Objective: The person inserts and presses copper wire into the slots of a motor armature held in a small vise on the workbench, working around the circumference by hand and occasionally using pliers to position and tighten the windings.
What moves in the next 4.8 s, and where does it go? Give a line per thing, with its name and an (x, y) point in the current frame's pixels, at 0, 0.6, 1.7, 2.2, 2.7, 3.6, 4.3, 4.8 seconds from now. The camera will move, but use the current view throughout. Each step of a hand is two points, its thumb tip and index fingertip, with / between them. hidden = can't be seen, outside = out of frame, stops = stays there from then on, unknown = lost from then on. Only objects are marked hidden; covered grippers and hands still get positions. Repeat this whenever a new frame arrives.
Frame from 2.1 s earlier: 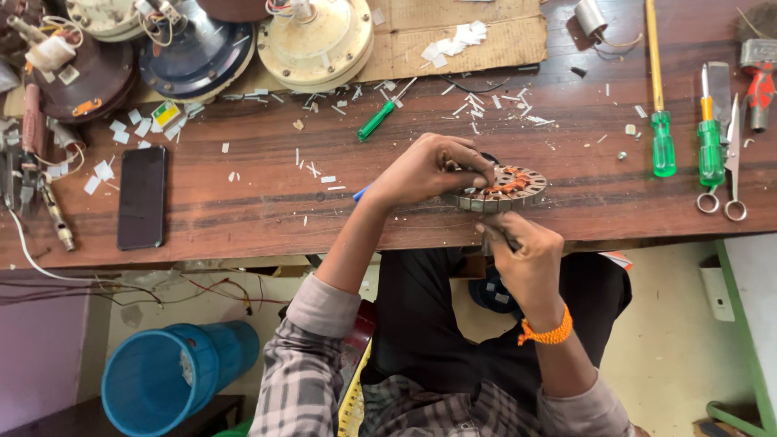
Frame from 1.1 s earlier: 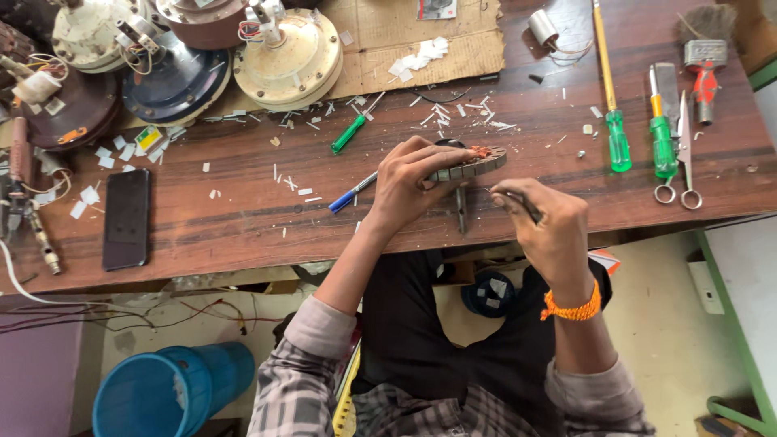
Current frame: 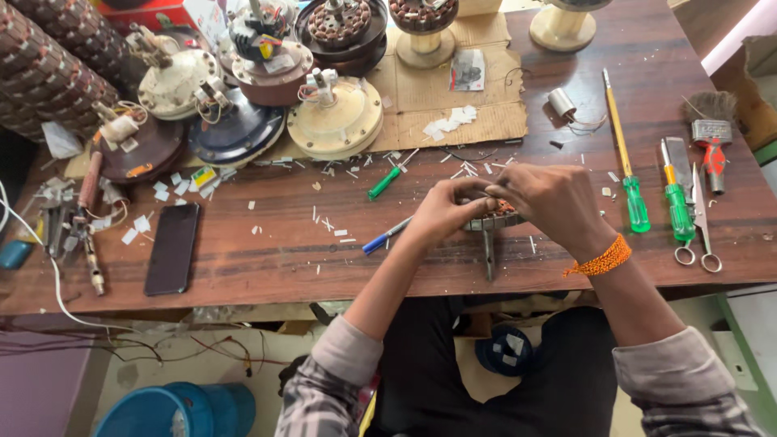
round slotted motor armature with copper windings and shaft: (488, 215) (486, 225) (491, 220) (489, 219) (491, 222) (504, 216) (497, 221) (497, 217)
small dark metal hand tool: hidden (531, 203) (526, 266) (550, 254) (540, 221) (536, 182) (541, 229) (526, 253)
left hand: (492, 203)/(494, 190) (500, 221)/(505, 205) (481, 216)/(490, 205) (495, 236)/(493, 201) (497, 234)/(489, 213) (510, 233)/(497, 212) (493, 214)/(503, 202) (491, 212)/(500, 200)
right hand: (490, 190)/(509, 185) (500, 201)/(510, 201) (506, 254)/(504, 249) (522, 239)/(526, 235) (510, 217)/(516, 211) (507, 188)/(514, 182) (508, 228)/(510, 217) (498, 238)/(500, 236)

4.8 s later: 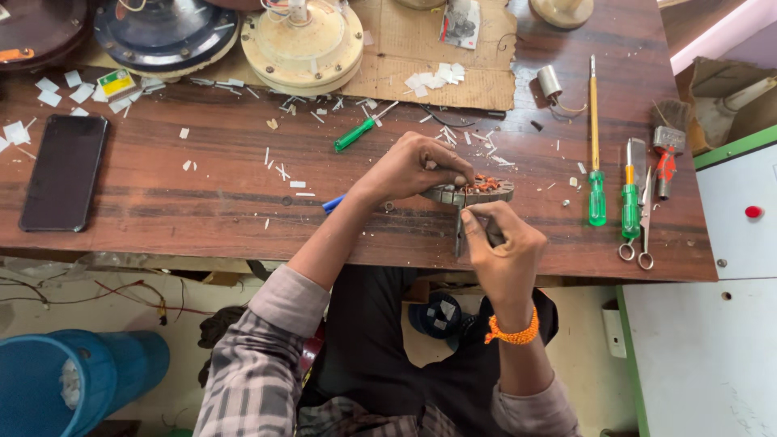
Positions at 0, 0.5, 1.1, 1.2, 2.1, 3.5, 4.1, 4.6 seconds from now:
small dark metal hand tool: (492, 231) (499, 230) (511, 227) (508, 225) (506, 236) (518, 194) (517, 237) (519, 234)
left hand: (462, 183)/(473, 172) (457, 194)/(467, 168) (456, 207)/(474, 180) (455, 205)/(471, 179) (449, 211)/(467, 185) (471, 185)/(480, 175) (463, 186)/(474, 174) (465, 212)/(477, 182)
right hand: (466, 212)/(469, 209) (473, 217)/(475, 213) (488, 222)/(487, 213) (485, 220)/(485, 210) (479, 229)/(476, 217) (481, 195)/(492, 189) (491, 224)/(501, 233) (493, 219)/(496, 218)

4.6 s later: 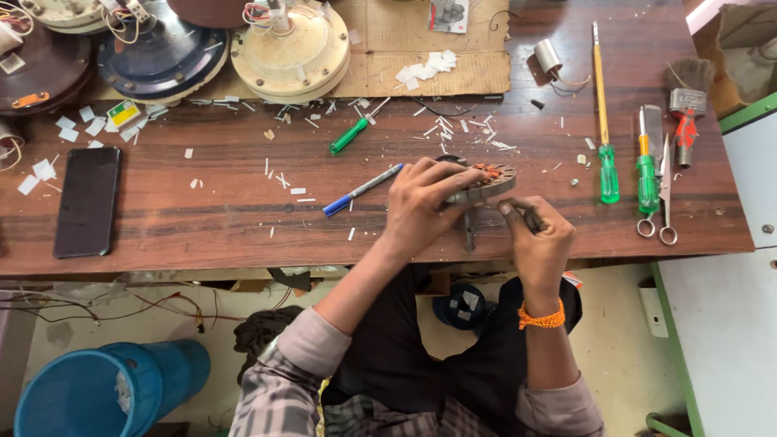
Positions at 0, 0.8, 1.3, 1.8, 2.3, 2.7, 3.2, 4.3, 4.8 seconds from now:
round slotted motor armature with copper windings and shaft: (475, 186) (474, 184) (477, 182) (478, 177) (461, 169) (462, 170) (463, 186) (469, 191) (472, 190)
small dark metal hand tool: (531, 218) (536, 205) (548, 166) (512, 135) (498, 131) (499, 132) (511, 158) (504, 247) (499, 255)
left hand: (471, 202)/(479, 170) (469, 199)/(469, 176) (475, 200)/(474, 174) (483, 192)/(476, 166) outside (466, 121)/(455, 84) (467, 167)/(474, 173) (461, 185)/(472, 176) (462, 213)/(476, 187)
right hand: (503, 206)/(505, 204) (502, 203)/(497, 194) (515, 167)/(510, 159) (484, 144)/(484, 142) (472, 141)/(477, 135) (473, 142)/(478, 132) (483, 159)/(491, 150) (482, 225)/(480, 217) (487, 238)/(486, 228)

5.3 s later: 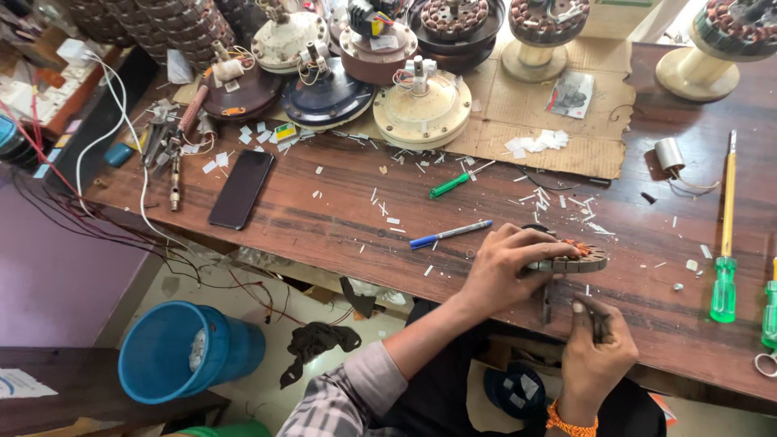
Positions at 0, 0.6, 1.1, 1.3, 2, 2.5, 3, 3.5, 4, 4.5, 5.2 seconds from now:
round slotted motor armature with copper windings and shaft: (561, 259) (538, 247) (544, 255) (552, 260) (554, 258) (556, 261) (569, 263) (566, 271) (567, 257) (571, 255) (569, 263)
small dark metal hand tool: (596, 324) (561, 314) (580, 323) (594, 328) (593, 327) (615, 326) (616, 312) (632, 285) (609, 228) (626, 228) (605, 314)
left hand: (552, 275)/(572, 249) (515, 261)/(543, 238) (525, 273)/(555, 251) (537, 280)/(567, 249) (545, 272)/(556, 245) (536, 272)/(554, 249) (551, 284)/(571, 259) (560, 286)/(569, 258) (566, 276)/(571, 249) (577, 237)/(587, 224) (559, 253)/(575, 247)
right hand: (578, 302)/(581, 298) (549, 295)/(553, 283) (569, 305)/(575, 297) (578, 305)/(581, 300) (576, 306)/(578, 298) (588, 314)/(589, 305) (585, 291)/(592, 286) (593, 263)/(598, 262) (576, 231)/(579, 226) (584, 227)/(602, 224) (573, 292)/(581, 292)

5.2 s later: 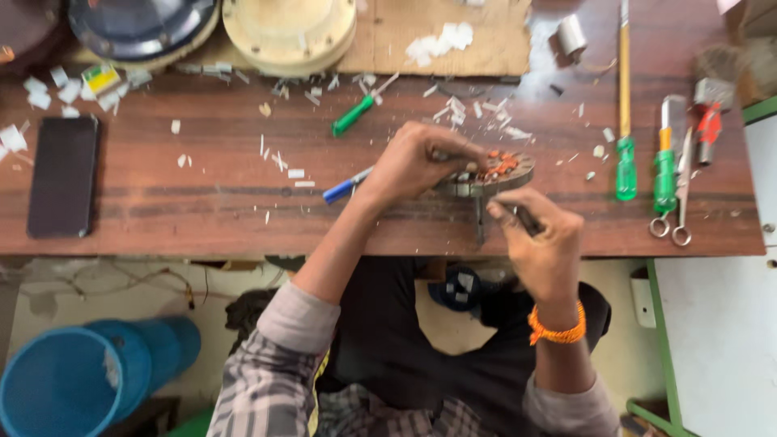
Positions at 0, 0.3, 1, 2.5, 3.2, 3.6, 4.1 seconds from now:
round slotted motor armature with copper windings and shaft: (486, 175) (481, 171) (474, 158) (485, 176) (486, 181) (479, 177) (473, 179)
small dark metal hand tool: (526, 218) (504, 222) (507, 207) (550, 208) (545, 149) (542, 147) (537, 182)
left hand: (474, 166)/(489, 156) (466, 165)/(482, 155) (480, 173)/(480, 139) (478, 197)/(485, 169) (476, 205)/(487, 173) (491, 206)/(483, 158) (479, 169)/(485, 155)
right hand: (494, 204)/(500, 202) (480, 211)/(481, 209) (490, 187)/(494, 182) (511, 193)/(503, 186) (509, 141)/(504, 131) (502, 144)/(503, 135) (497, 176)/(504, 167)

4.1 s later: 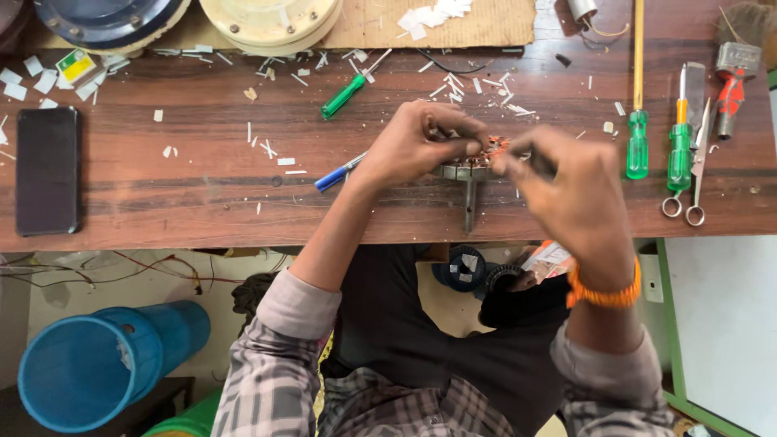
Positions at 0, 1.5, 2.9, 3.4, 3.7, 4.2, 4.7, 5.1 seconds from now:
round slotted motor armature with copper windings and shaft: (474, 161) (476, 158) (475, 158) (478, 153) (478, 152) (480, 154) stops
small dark metal hand tool: (541, 164) (516, 206) (534, 129) (499, 203) (526, 198) (543, 167) (532, 119) (531, 121)
left hand: (479, 150)/(487, 135) (472, 179)/(485, 140) (479, 140)/(489, 128) (464, 148)/(478, 136) (470, 168)/(478, 133) (476, 171)/(476, 140) (483, 173)/(477, 135) (491, 134)/(495, 125)
right hand: (498, 158)/(506, 149) (496, 188)/(495, 181) (492, 123)/(506, 118) (472, 191)/(476, 187) (502, 187)/(503, 177) (509, 159)/(514, 153) (498, 115)/(507, 101) (495, 118)/(514, 111)

